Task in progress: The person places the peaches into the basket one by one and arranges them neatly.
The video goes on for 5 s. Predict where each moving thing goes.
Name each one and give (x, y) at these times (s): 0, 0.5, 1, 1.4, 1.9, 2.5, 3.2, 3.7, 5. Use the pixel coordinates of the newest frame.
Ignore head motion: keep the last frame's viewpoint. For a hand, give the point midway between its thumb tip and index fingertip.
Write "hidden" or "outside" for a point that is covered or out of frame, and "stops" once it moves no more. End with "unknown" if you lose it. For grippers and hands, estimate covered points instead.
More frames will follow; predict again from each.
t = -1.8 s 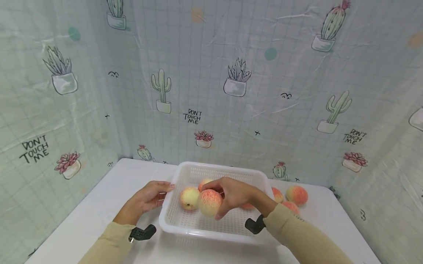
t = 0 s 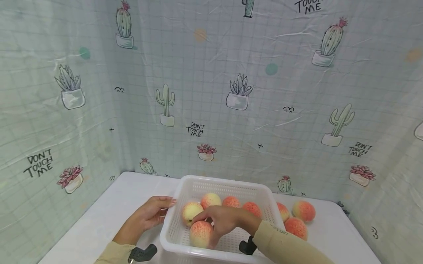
yellow and red speckled peach: (202, 234) (200, 236) (196, 235) (193, 234) (191, 233) (196, 232) stops
right hand: (197, 238) (196, 237) (193, 237) (190, 235) (188, 234) (196, 227) (232, 200) (269, 191) (294, 223)

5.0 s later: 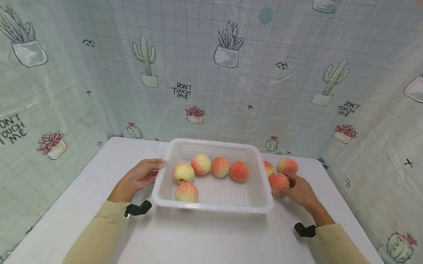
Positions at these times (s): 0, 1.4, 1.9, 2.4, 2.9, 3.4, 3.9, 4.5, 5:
red peach: (279, 183) (283, 174) (276, 170) (264, 169) (256, 170) (247, 174) (239, 177) (230, 180) (221, 181)
right hand: (278, 182) (281, 173) (275, 168) (263, 169) (253, 171) (245, 175) (237, 178) (228, 182) (220, 184)

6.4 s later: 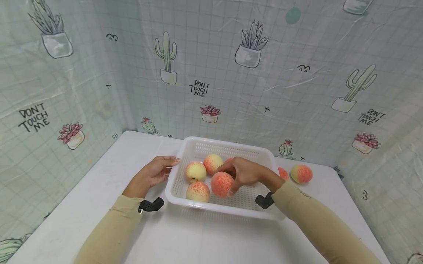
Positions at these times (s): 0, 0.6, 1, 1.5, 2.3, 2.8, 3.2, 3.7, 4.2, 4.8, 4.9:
right hand: (220, 185) (216, 185) (215, 185) (216, 184) (213, 183) (211, 184) (210, 183) (228, 171) (269, 153) (306, 165) (307, 169)

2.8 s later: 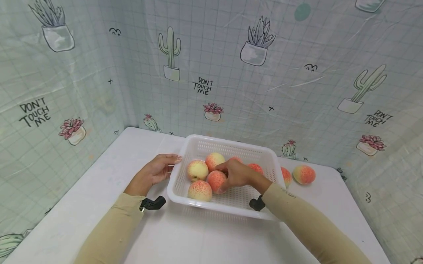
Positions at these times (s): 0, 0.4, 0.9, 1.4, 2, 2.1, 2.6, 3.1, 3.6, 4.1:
red and yellow-green peach: (304, 175) (304, 175) (304, 175) (304, 175) (304, 175) (304, 175) (307, 174) (308, 175) (310, 174) (311, 169)
right hand: (213, 183) (213, 182) (231, 171) (273, 153) (310, 166) (310, 170) (306, 173) (307, 173) (308, 172) (307, 168)

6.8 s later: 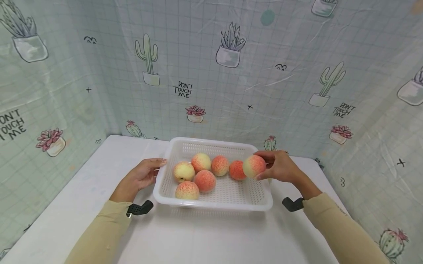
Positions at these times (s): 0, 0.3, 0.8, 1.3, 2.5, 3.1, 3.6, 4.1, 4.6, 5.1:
red and yellow-green peach: (254, 167) (250, 169) (244, 171) (241, 171) (232, 172) (227, 178) (225, 182) stops
right hand: (253, 166) (249, 168) (242, 172) (239, 173) (230, 173) (224, 178) (223, 183) (224, 181) (225, 182) (230, 171)

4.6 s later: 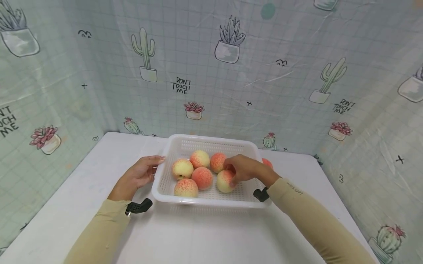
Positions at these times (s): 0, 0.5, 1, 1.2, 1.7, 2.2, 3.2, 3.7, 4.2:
orange-red peach: (266, 166) (266, 166) (266, 166) (266, 166) (266, 166) (267, 168) (268, 168) (273, 166) (278, 165)
right hand: (224, 179) (229, 168) (259, 151) (269, 153) (265, 164) (264, 166) (265, 167) (272, 165) (278, 163)

